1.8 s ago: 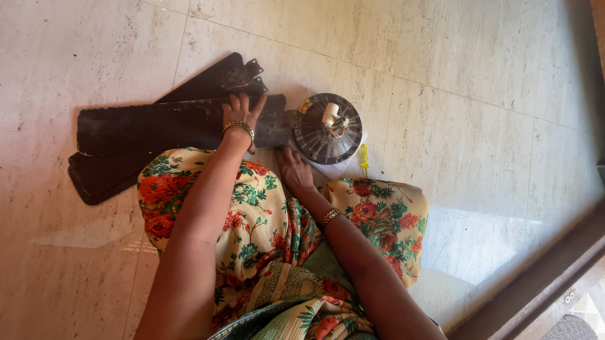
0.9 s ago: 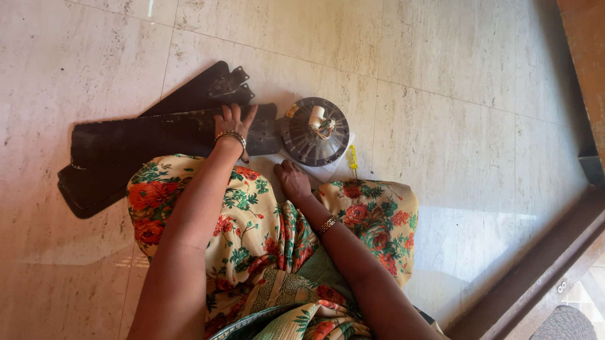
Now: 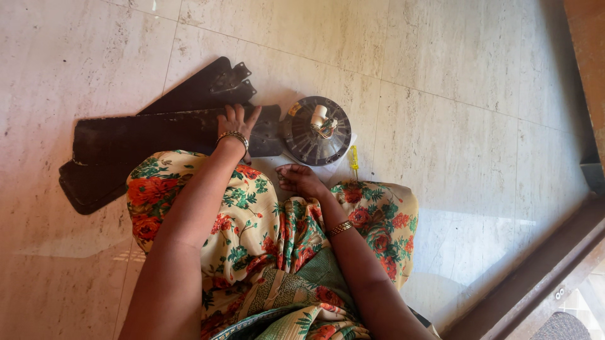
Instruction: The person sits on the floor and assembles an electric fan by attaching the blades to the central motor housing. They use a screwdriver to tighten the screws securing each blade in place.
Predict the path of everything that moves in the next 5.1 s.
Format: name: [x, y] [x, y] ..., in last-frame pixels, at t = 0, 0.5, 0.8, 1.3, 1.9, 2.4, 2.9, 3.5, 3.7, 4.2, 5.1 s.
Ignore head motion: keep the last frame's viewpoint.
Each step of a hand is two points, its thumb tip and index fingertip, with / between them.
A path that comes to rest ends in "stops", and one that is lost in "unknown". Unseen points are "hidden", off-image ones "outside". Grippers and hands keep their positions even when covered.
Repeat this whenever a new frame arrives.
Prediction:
left hand: [247, 165]/[258, 105] [248, 165]/[257, 104] [248, 165]/[257, 104] [249, 165]/[258, 105] [248, 163]/[257, 105] [245, 143]/[257, 105] [245, 132]/[257, 102] [245, 153]/[258, 105] [245, 163]/[258, 104] [246, 155]/[259, 105] [248, 164]/[259, 103]
right hand: [284, 173]/[279, 172] [284, 173]/[279, 171] [281, 177]/[284, 167] [284, 194]/[290, 182] [282, 184]/[284, 178] [295, 114]/[293, 112] [291, 123]/[288, 120] [293, 120]/[290, 122] [292, 122]/[292, 123] [284, 124]/[295, 119] [281, 120]/[294, 118]

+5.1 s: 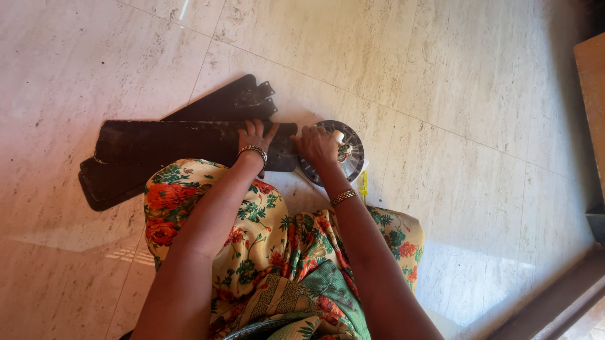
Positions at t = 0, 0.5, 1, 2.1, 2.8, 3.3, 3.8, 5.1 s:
left hand: [258, 177]/[275, 120] [259, 172]/[275, 122] [260, 152]/[274, 121] [261, 143]/[276, 121] [261, 146]/[276, 122] [261, 150]/[275, 121] [261, 149]/[276, 120] [258, 142]/[277, 118]
right hand: [295, 137]/[307, 137] [297, 141]/[304, 144] [302, 207]/[295, 196] [307, 156]/[304, 152] [301, 157]/[302, 153] [301, 153]/[305, 152] [300, 154]/[306, 147] [306, 152]/[306, 149]

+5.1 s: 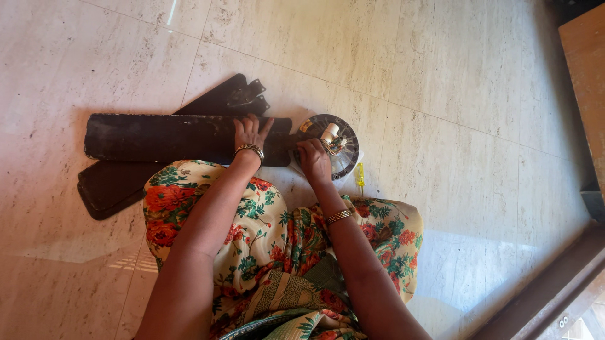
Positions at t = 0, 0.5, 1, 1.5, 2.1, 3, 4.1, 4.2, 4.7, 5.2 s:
yellow-handled screwdriver: [361, 178] [361, 178] [361, 178] [361, 178] [361, 178] [361, 178] [369, 169] stops
left hand: [253, 141]/[270, 116] [252, 144]/[269, 117] [269, 176]/[262, 129] [273, 180]/[268, 145] [273, 178]/[268, 147] [274, 172]/[270, 148] stops
right hand: [301, 148]/[301, 145] [299, 149]/[301, 147] [295, 150]/[304, 146] [293, 145]/[304, 146] [296, 146]/[303, 145] [364, 171]/[371, 169] [366, 175]/[373, 169] [367, 176]/[378, 168] [368, 172]/[388, 152] [366, 173]/[381, 153]

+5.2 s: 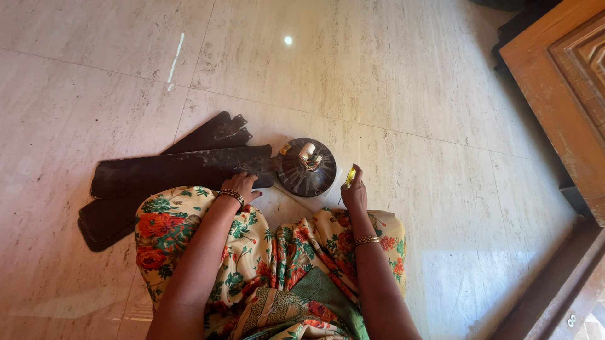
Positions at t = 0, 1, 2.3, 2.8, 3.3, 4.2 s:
yellow-handled screwdriver: [350, 178] [345, 183] [329, 159] [306, 159] [302, 156] [303, 153]
left hand: [260, 194]/[254, 177] [261, 195]/[255, 179] [326, 252]/[317, 238] [321, 256]/[319, 240] [287, 209]/[281, 197] [285, 211]/[279, 199]
right hand: [345, 186]/[356, 165] [340, 181]/[351, 175] [333, 156]/[337, 142] [311, 159]/[309, 142] [306, 157]/[300, 142] [299, 158]/[293, 139]

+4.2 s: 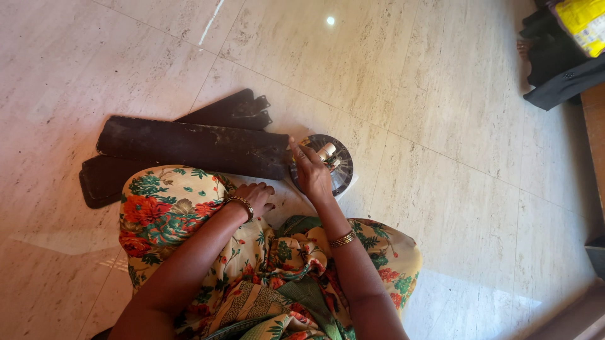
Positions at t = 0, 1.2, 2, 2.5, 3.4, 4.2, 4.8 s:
right hand: [296, 157]/[293, 137] [299, 158]/[295, 140] [300, 159]/[300, 145] [302, 162]/[294, 147] [302, 156]/[304, 151] [303, 163]/[298, 142] [313, 152]/[311, 131]

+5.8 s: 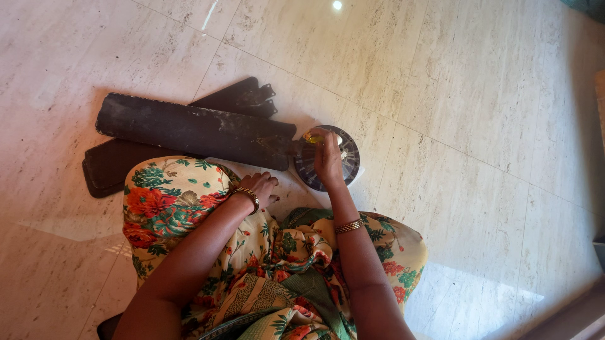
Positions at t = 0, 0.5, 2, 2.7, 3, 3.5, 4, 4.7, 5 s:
right hand: [320, 143]/[316, 130] [321, 144]/[318, 132] [314, 139]/[319, 117] [316, 139]/[315, 118] [314, 142]/[315, 120] [312, 143]/[312, 125] [315, 144]/[315, 131] [318, 148]/[320, 139] [319, 153]/[315, 146]

